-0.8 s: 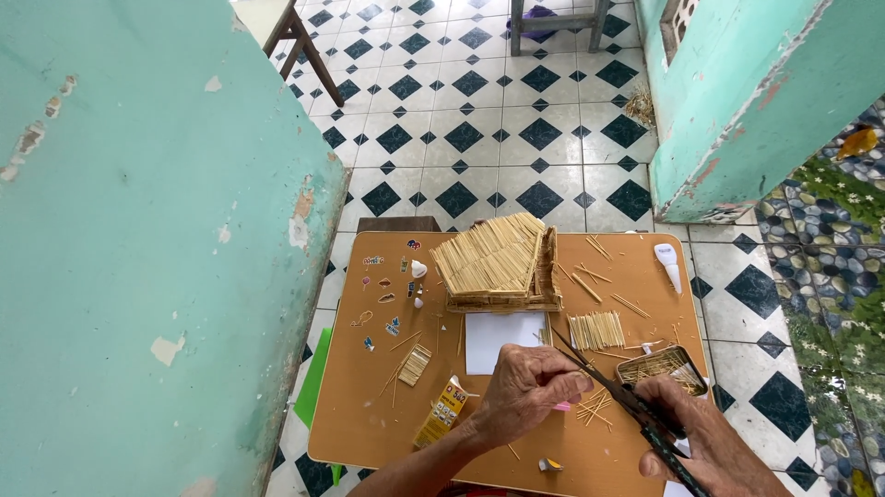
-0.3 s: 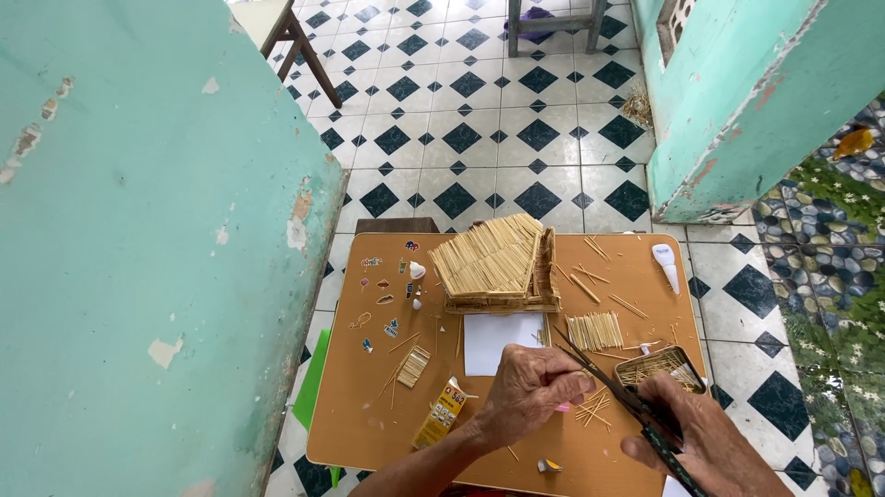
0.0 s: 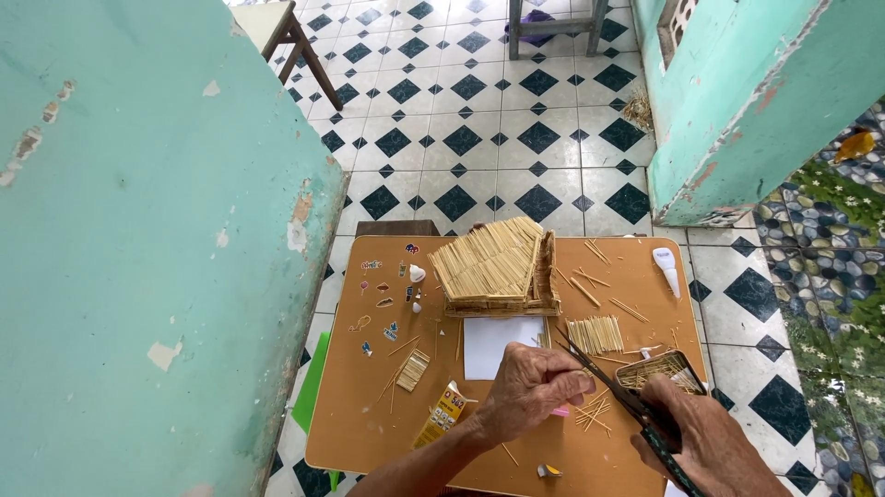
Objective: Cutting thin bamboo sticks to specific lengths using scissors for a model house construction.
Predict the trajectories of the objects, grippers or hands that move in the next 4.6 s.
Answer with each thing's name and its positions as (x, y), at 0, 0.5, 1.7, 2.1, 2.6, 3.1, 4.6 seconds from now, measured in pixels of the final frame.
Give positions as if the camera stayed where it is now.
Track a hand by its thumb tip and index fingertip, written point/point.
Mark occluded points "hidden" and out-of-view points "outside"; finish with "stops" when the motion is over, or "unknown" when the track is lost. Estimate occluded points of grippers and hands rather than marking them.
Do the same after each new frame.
black scissors: (625, 398) (638, 406) (596, 444) (579, 452) (576, 450) stops
short thin bamboo stick: (586, 371) (601, 369) (505, 341) (509, 354) (517, 364) (526, 374) hidden
left hand: (596, 380)/(591, 386) (606, 376)/(606, 385) (505, 346)/(513, 348) (514, 361)/(519, 364) (521, 372)/(527, 373) (536, 382)/(539, 377) (545, 378)/(549, 375)
right hand: (631, 427)/(658, 421) (642, 438)/(651, 420) (616, 487)/(617, 430) (595, 476)/(604, 438) (604, 477)/(606, 436) (529, 383)/(522, 360) (537, 362)/(542, 366)

